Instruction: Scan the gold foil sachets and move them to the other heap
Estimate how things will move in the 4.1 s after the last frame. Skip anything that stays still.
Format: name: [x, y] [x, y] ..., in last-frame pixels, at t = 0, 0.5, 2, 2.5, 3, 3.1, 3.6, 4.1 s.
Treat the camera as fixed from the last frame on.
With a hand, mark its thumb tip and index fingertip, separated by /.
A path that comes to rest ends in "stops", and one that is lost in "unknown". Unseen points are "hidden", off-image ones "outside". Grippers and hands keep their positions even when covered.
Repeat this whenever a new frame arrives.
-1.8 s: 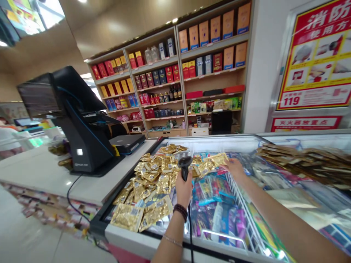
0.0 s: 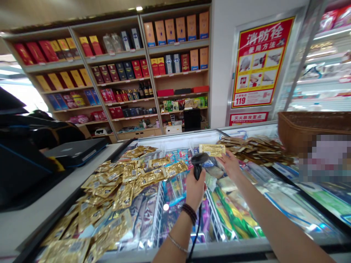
black handheld barcode scanner: [198, 162] [197, 162] [202, 163] [187, 162] [174, 161] [172, 161] [196, 166] [199, 167]
gold foil sachet: [177, 169] [177, 169] [177, 169] [177, 169] [195, 159] [199, 157] [220, 154] [220, 153]
right hand: [218, 150]/[221, 151] [219, 150]/[222, 151] [272, 135]/[275, 142] [185, 161]/[189, 158] [197, 161]/[199, 151] [201, 160]/[205, 150] [224, 153]/[228, 154] [222, 153]/[227, 152]

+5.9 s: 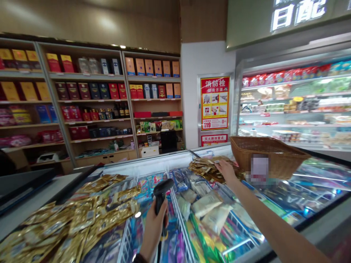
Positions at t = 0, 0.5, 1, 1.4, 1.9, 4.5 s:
black handheld barcode scanner: [162, 191] [142, 195] [124, 198] [110, 200] [159, 190] [164, 186]
gold foil sachet: [121, 213] [130, 202] [138, 193] [154, 188] [189, 178] hidden
right hand: [216, 158]/[220, 162] [150, 188]/[153, 184] [139, 198]/[135, 193] [154, 193]/[152, 188] [190, 182]/[196, 175] [202, 163]/[205, 165]

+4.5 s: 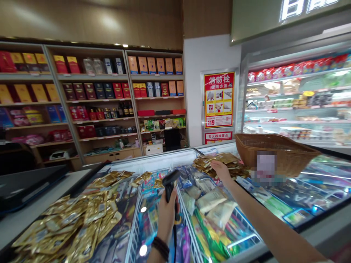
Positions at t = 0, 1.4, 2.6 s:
black handheld barcode scanner: [170, 181] [161, 184] [168, 186]
gold foil sachet: [160, 183] [178, 177] [177, 178]
left hand: [178, 183]/[174, 195] [170, 186]/[164, 197] [177, 188]/[171, 199]
right hand: [207, 160]/[210, 162] [181, 176]/[186, 174] [180, 175]/[184, 176]

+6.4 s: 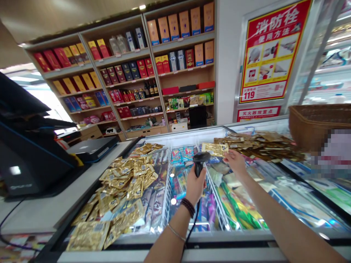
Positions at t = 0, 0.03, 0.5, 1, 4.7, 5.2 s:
gold foil sachet: [214, 149] [215, 149] [229, 144] hidden hidden hidden
left hand: [208, 164]/[203, 170] [208, 165]/[202, 170] [203, 161]/[197, 170] [201, 161]/[196, 171] [212, 162]/[205, 168] [214, 164]/[206, 168]

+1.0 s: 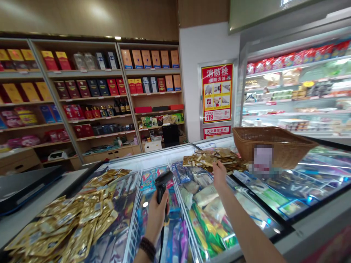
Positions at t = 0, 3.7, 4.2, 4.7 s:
black handheld barcode scanner: [163, 183] [172, 181] stops
left hand: [168, 187]/[164, 198] [179, 185]/[174, 193] stops

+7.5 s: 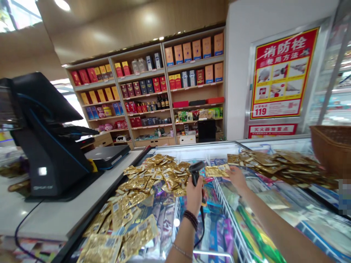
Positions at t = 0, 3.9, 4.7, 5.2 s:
black handheld barcode scanner: [196, 170] [187, 174] [223, 170] [225, 175]
gold foil sachet: hidden [204, 172] [231, 166] [229, 165]
left hand: [205, 171]/[199, 182] [195, 176]/[189, 185] [234, 175]/[225, 183] [237, 182]/[227, 188]

